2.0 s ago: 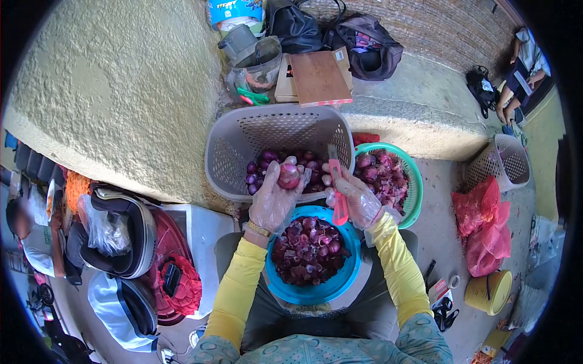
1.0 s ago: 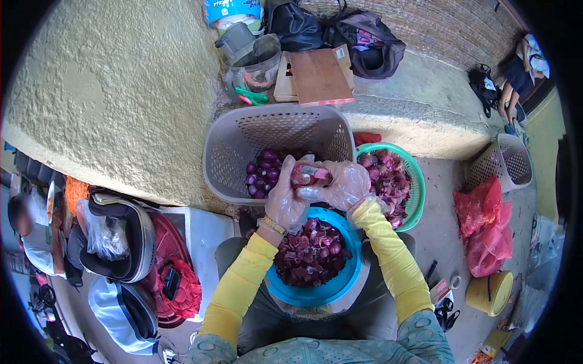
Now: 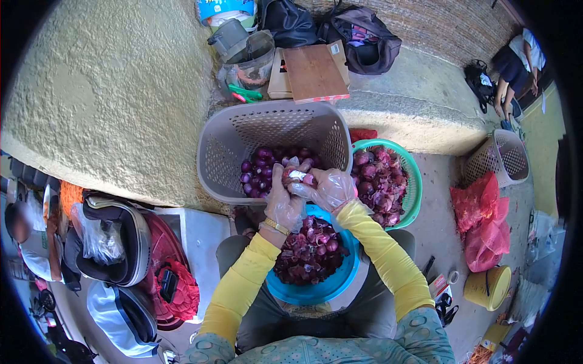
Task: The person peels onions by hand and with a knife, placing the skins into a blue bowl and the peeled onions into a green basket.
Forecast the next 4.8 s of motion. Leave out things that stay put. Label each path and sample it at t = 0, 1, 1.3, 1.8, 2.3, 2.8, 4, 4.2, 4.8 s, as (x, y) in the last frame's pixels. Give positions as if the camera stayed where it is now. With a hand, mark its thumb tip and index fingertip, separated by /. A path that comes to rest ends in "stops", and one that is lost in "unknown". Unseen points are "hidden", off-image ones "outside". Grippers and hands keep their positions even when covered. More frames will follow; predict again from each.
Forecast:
pink-handled utility knife: (310, 179) (314, 181) (308, 183) (315, 183) (301, 185) stops
left hand: (277, 163)/(296, 160) (281, 155)/(301, 160) (282, 157)/(301, 162) (283, 154)/(311, 162) (258, 159)/(285, 164) (262, 160)/(297, 159) (253, 169)/(288, 166) (249, 170)/(281, 166) (260, 165)/(289, 169)
right hand: (294, 190)/(312, 179) (296, 192)/(312, 183) (291, 197)/(310, 183) (299, 195)/(316, 186) (284, 189)/(300, 191) (283, 190)/(303, 190) (283, 191)/(298, 195) (283, 186)/(292, 197) (286, 182)/(289, 194)

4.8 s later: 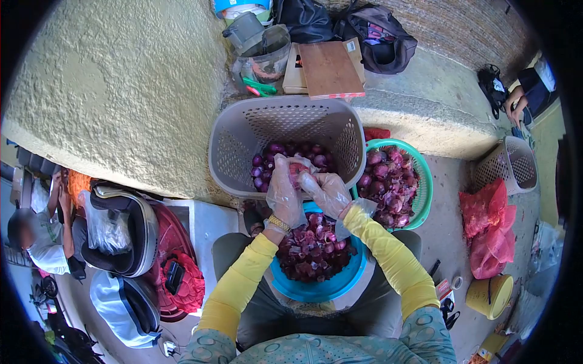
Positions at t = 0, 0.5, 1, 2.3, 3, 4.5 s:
red onion: (297, 172) (285, 174) (293, 168) (303, 178) stops
pink-handled utility knife: (314, 180) (314, 177) hidden (327, 182) (328, 183) (329, 187)
left hand: (275, 160)/(303, 165) (261, 158)/(292, 163) (272, 150)/(297, 153) (290, 155)/(314, 169) (295, 158)/(314, 171) (293, 158)/(316, 162)
right hand: (300, 178)/(301, 190) (306, 184)/(312, 193) (318, 238)/(332, 224) (313, 188)/(325, 187) (311, 192)/(329, 186) (314, 194)/(327, 190)

